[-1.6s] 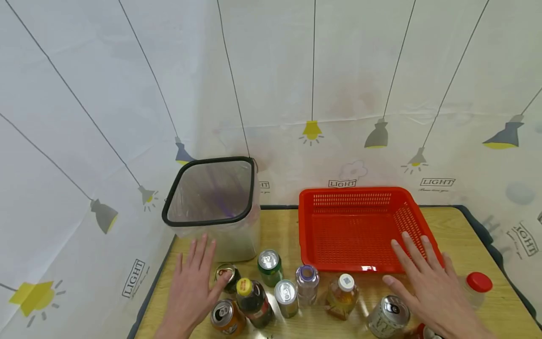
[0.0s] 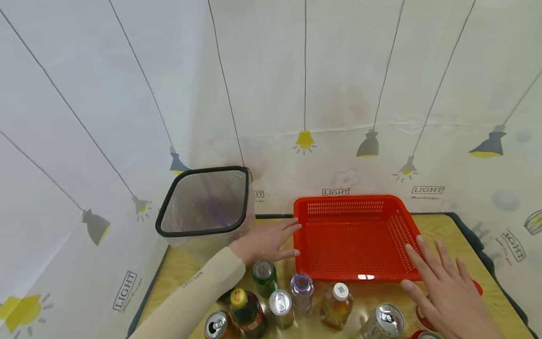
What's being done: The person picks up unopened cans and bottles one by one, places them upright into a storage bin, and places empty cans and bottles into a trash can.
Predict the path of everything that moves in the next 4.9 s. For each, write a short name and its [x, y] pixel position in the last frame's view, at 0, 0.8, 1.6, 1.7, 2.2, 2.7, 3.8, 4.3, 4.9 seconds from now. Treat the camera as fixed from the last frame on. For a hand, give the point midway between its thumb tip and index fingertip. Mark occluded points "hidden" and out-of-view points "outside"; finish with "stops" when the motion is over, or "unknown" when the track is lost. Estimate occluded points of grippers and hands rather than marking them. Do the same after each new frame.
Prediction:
clear water bottle with red cap: [449, 296] [449, 296] [449, 296] [449, 296] [441, 296] [443, 298] [462, 249] [415, 208] [388, 202]
right hand: [397, 257] [437, 254] [475, 266] [465, 267] [438, 273] [433, 279] [459, 230] [415, 190] [384, 181]

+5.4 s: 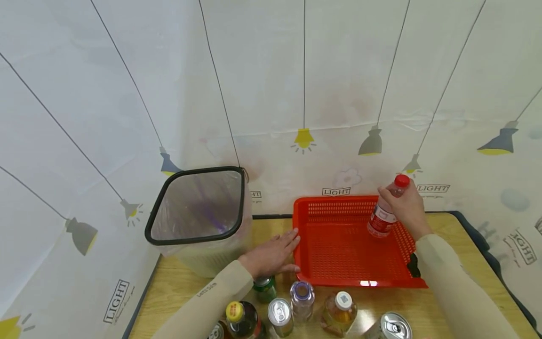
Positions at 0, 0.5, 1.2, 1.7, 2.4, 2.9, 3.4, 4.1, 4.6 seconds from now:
right hand: [381, 184] [379, 190] [386, 194] [404, 209] [412, 244] [406, 271] [383, 289] [366, 304] [366, 317]

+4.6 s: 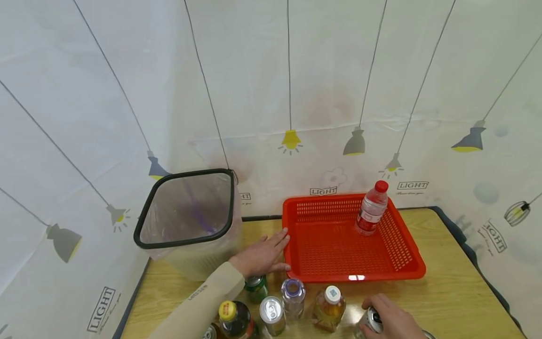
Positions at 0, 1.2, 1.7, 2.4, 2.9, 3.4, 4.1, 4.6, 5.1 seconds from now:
white and silver energy drink can: [371, 322] [394, 244] [383, 232] [379, 236] stops
right hand: [355, 311] [387, 230] [378, 220] [370, 222] [368, 218] [371, 218] [399, 212] [410, 226] [382, 257]

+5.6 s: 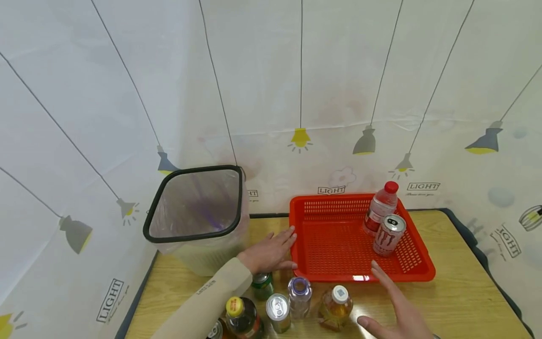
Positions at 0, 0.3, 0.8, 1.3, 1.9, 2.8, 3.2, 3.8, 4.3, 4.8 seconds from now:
amber tea bottle with white cap: [336, 308] [336, 308] [336, 308] [336, 308] [336, 306] [344, 303] [360, 300] [407, 271] [416, 246] [408, 244]
right hand: [357, 281] [348, 286] [335, 287] [327, 285] [323, 286] [331, 287] [348, 282] [393, 255] [404, 232] [399, 232]

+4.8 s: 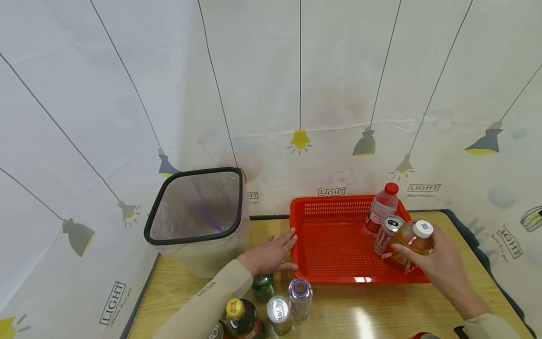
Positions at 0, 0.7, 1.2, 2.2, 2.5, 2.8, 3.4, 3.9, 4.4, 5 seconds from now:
amber tea bottle with white cap: [409, 245] [404, 250] [398, 251] stops
right hand: [399, 233] [393, 237] [388, 237] [382, 238] [389, 238] [398, 240] [410, 256] stops

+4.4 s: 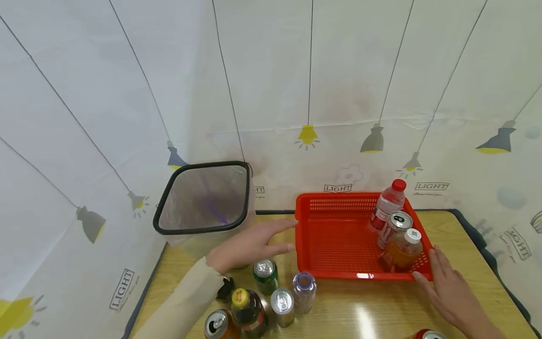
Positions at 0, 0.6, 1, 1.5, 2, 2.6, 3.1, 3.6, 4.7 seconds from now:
cola bottle with yellow cap: [249, 313] [249, 313] [249, 313] [249, 313] [249, 311] [249, 309] [249, 308] [239, 307] [250, 270]
left hand: [297, 231] [269, 235] [247, 244] [252, 277] [263, 293] [262, 297] [261, 295] [253, 295] [264, 263]

